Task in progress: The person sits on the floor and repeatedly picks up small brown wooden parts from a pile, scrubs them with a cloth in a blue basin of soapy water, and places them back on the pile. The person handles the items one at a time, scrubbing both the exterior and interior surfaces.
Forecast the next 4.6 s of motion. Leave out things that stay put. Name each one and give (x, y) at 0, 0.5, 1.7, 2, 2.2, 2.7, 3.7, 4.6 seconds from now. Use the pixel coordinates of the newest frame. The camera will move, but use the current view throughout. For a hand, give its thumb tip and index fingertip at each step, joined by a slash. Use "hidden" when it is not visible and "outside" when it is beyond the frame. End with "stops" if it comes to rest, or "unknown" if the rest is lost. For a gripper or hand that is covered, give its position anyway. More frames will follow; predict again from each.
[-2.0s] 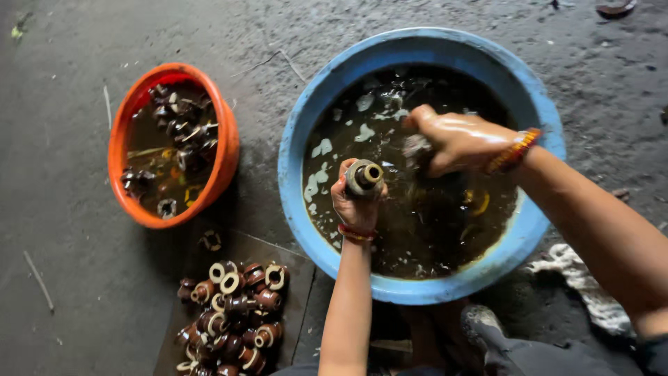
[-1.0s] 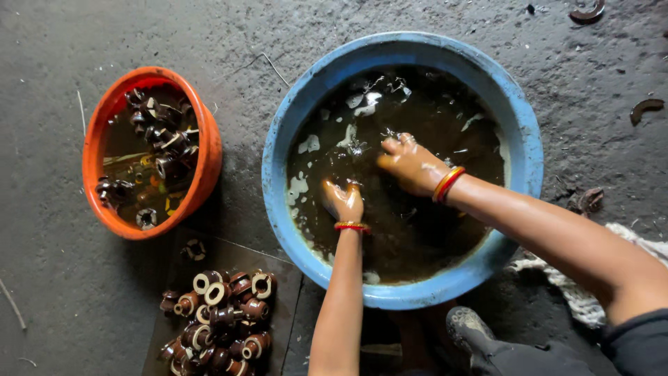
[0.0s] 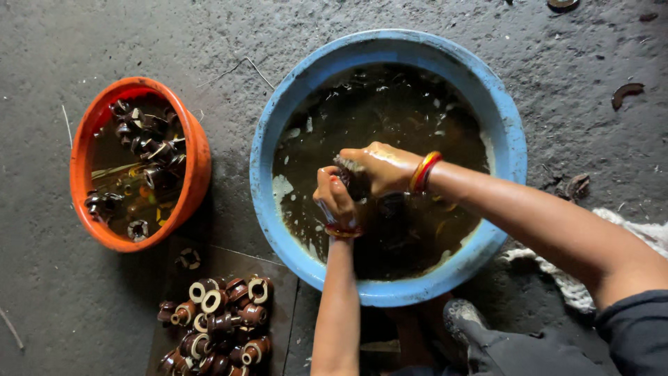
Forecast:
grey scrubbing cloth: (353, 175) (367, 170) (353, 188) (359, 188) (378, 195) (394, 156) (422, 158) (445, 134)
brown part with cream ends: (342, 182) (322, 163) (348, 185) (348, 187) (352, 184) (326, 161) (248, 294) (252, 293)
left hand: (336, 176)/(341, 171) (334, 173)/(339, 148) (336, 171)/(356, 170) (330, 183)/(344, 171) (326, 186)/(348, 167) (301, 171)/(331, 140) (263, 272)/(239, 281) (414, 176)/(389, 155)
right hand: (366, 192)/(348, 166) (373, 184)/(346, 159) (344, 192)/(335, 175) (351, 157)/(351, 164) (359, 146)/(354, 151) (387, 128)/(379, 131) (413, 130)/(413, 134) (430, 119)/(434, 110)

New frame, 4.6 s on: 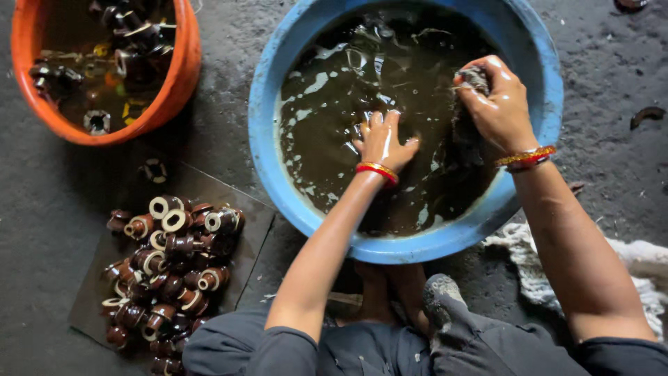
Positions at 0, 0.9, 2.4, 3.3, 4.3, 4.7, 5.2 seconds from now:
grey scrubbing cloth: (470, 104) (429, 100) (369, 111) (404, 86) (374, 124) (374, 103) (370, 105)
brown part with cream ends: hidden (415, 167) (349, 120) (351, 119) (361, 129) (360, 119) (358, 118)
left hand: (418, 143)/(399, 113) (417, 184)/(402, 152) (335, 106)/(348, 106) (327, 102)/(347, 97) (352, 103)/(366, 109) (349, 99)/(359, 99) (345, 100)/(362, 105)
right hand: (460, 83)/(468, 75) (424, 130)/(410, 98) (366, 114)/(371, 102) (408, 106)/(413, 71) (371, 139)/(359, 128) (373, 96)/(367, 83) (370, 101)/(368, 84)

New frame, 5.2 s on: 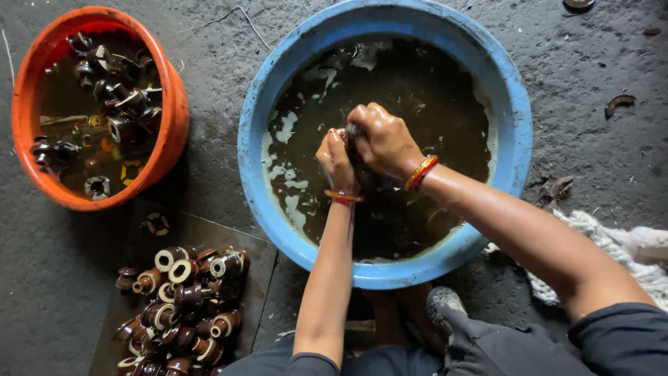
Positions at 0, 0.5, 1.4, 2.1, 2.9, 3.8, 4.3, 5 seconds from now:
grey scrubbing cloth: (356, 138) (408, 83) (365, 106) (346, 142) (406, 133) (445, 123) stops
brown part with cream ends: (348, 148) (334, 153) (354, 133) (347, 151) (345, 122) (195, 145) (174, 241) (185, 239)
left hand: (332, 135)/(350, 136) (313, 136)/(343, 133) (326, 128)/(345, 122) (336, 137)/(352, 130) (361, 113)/(347, 103) (243, 136)/(218, 116) (201, 229)/(171, 229) (241, 138)/(238, 141)
right hand: (356, 134)/(351, 119) (398, 114)/(392, 79) (383, 107)/(367, 91) (339, 141)/(349, 133) (396, 131)/(410, 122) (429, 126)/(434, 122) (425, 127)/(436, 129) (440, 123)/(453, 109)

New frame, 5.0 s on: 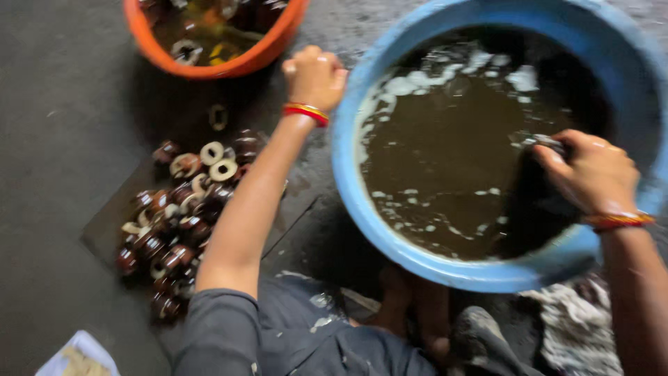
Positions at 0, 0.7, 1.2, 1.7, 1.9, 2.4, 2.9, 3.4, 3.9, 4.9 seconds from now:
grey scrubbing cloth: (545, 157) (526, 133) (510, 129) (483, 140) (483, 146) (469, 152) (508, 104) (464, 110) (444, 131) (499, 139)
brown part with cream ends: hidden hidden (472, 126) (455, 137) (451, 140) (459, 137) (439, 121) (435, 111) (428, 130) (483, 105)
left hand: (342, 72)/(337, 75) (488, 107)/(475, 81) (480, 109)/(473, 105) (444, 108)/(450, 119) (436, 104)/(439, 124) (445, 103)/(465, 117) (415, 110)/(429, 98) (432, 106)/(431, 98) (421, 101)/(441, 106) (491, 121)/(471, 84)
right hand: (542, 154)/(560, 147) (519, 135)/(530, 130) (520, 151)/(521, 118) (465, 151)/(465, 137) (456, 162)/(450, 143) (456, 165)/(464, 142) (493, 135)/(502, 94) (458, 121)/(451, 100) (449, 132)/(439, 106) (488, 155)/(498, 125)

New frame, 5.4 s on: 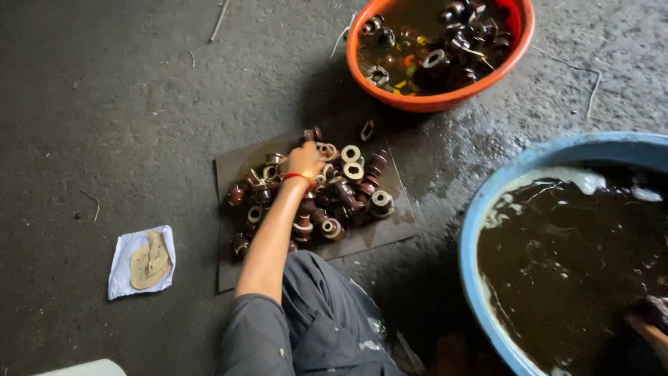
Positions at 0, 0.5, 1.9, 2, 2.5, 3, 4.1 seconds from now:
grey scrubbing cloth: (652, 313) (651, 317) (642, 299) (632, 295) (623, 294) (606, 272) (560, 277)
brown part with cream ends: (311, 153) (292, 141) (321, 149) stops
left hand: (327, 159)/(316, 148) (303, 144)/(297, 129) (648, 255)/(608, 198) (646, 266)/(607, 213) (561, 279)/(556, 267) (564, 267)/(553, 232) (560, 222)/(582, 253)
right hand: (606, 314)/(622, 297) (605, 310)/(624, 291) (624, 307)/(653, 288) (616, 304)/(647, 285) (626, 318)/(635, 284) (588, 299)/(610, 270) (555, 280)/(557, 262)

